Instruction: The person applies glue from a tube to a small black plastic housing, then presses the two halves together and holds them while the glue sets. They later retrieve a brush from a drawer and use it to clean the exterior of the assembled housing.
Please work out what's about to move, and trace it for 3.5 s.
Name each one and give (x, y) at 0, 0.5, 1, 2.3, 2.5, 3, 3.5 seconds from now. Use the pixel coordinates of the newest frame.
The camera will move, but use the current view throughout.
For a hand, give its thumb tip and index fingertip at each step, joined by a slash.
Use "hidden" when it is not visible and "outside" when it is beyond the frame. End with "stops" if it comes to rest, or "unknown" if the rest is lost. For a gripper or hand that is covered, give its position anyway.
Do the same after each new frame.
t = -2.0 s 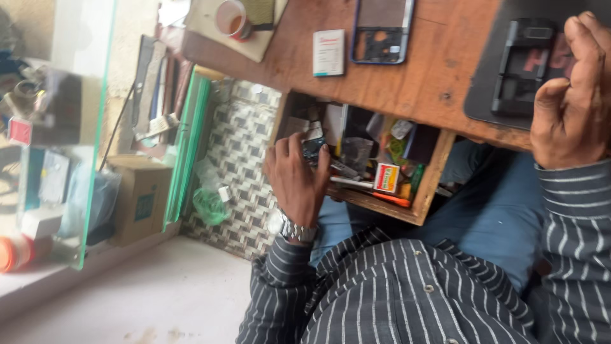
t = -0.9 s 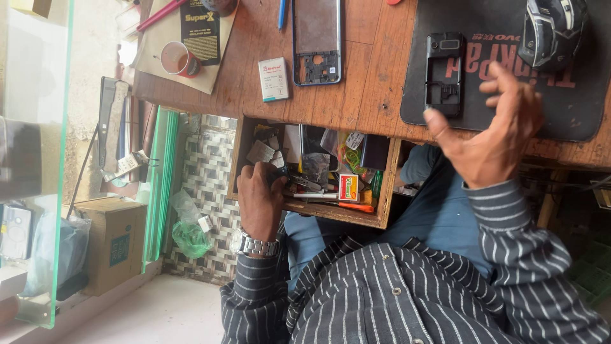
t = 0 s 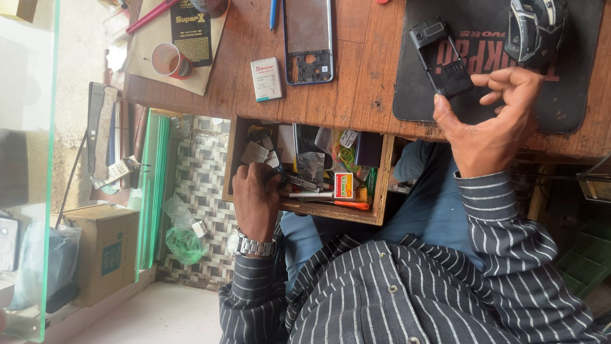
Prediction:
black plastic phone housing: (441, 59) (432, 51) (416, 66) (416, 74) (415, 74) (421, 76) (421, 75)
left hand: (277, 177)/(270, 172) (276, 176)/(269, 172) (279, 172)/(261, 159) (400, 54)/(391, 40) (402, 54)/(391, 40) (417, 51)/(413, 35) (415, 50)/(413, 34)
right hand: (439, 100)/(492, 84) (433, 100)/(494, 90) (423, 107)/(471, 90) (422, 121)/(435, 104) (423, 121)/(436, 104) (418, 121)/(436, 109) (416, 115)/(433, 107)

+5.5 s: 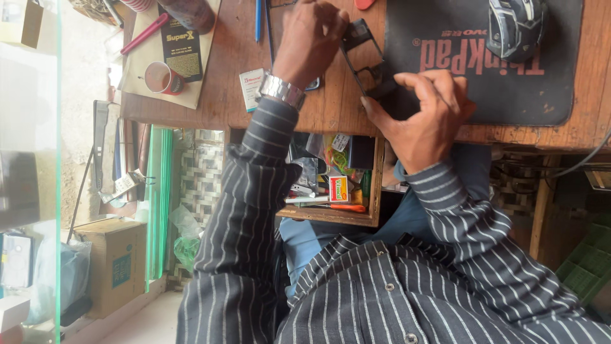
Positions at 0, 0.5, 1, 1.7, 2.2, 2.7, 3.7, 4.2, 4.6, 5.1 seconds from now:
black plastic phone housing: (368, 60) (348, 48) (344, 50) (346, 57) stops
black phone keypad: hidden hidden hidden hidden hidden hidden (250, 154) (419, 93) (418, 83) (418, 83)
right hand: (368, 102)/(399, 89) (341, 92)/(380, 76) (343, 98)/(370, 76) (408, 90)/(419, 67) (406, 98)/(417, 79) (415, 96)/(420, 80) (464, 109)/(474, 95) (441, 109)/(447, 80) (435, 110)/(448, 77) (364, 199)/(357, 196)

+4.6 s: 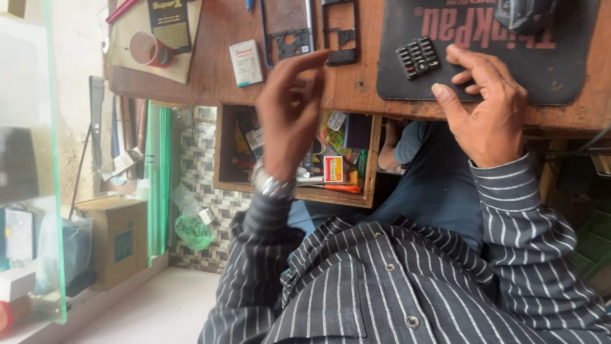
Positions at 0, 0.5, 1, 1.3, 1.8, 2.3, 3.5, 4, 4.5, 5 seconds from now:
pale green brush with yellow bristles: (303, 181) (303, 181) (316, 178) (338, 180) (487, 36) (452, 28) (467, 20) (456, 35) (466, 31) (444, 21)
left hand: (323, 78)/(326, 56) (270, 105)/(264, 86) (292, 102)/(288, 87) (304, 99)/(301, 81) (406, 81)/(399, 37) (411, 86)/(404, 44) stops
right hand: (437, 88)/(453, 51) (361, 181)/(355, 177) (356, 180)/(343, 168) (384, 180)/(375, 173) (438, 52)/(445, 43) (442, 45)/(439, 33) (450, 39)/(447, 44) (454, 35)/(447, 43) (452, 36)/(450, 44) (455, 11)/(448, 9)

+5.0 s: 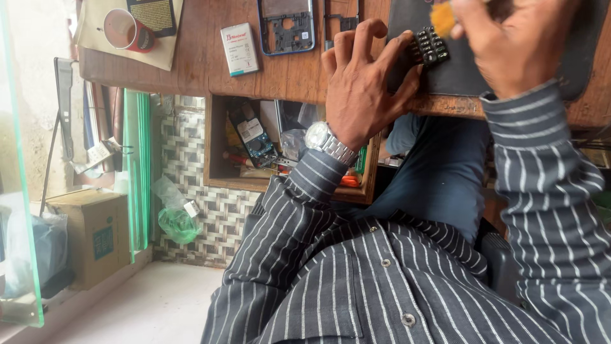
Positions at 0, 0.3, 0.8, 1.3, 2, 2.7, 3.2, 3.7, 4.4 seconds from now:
black phone keypad: (429, 47) (422, 51) (422, 49) (408, 51) (411, 43) (424, 39) (426, 41) stops
pale green brush with yellow bristles: (456, 8) (443, 11) (503, 12) (499, 15) (474, 42) (492, 7) outside outside (493, 12)
left hand: (414, 74)/(407, 30) (413, 75)/(406, 33) (418, 72)/(391, 24) (408, 75)/(387, 42) (409, 63)/(402, 22) (425, 57)/(408, 2) (425, 58)/(409, 42) (428, 59)/(416, 40) (432, 60)/(415, 37)
right hand: outside (433, 10)/(439, 8) (454, 20)/(456, 10) (453, 11)/(452, 8) (454, 28)/(454, 25) (452, 9)/(464, 8) outside/(456, 1) (438, 2)/(442, 0) (467, 11)/(471, 15)

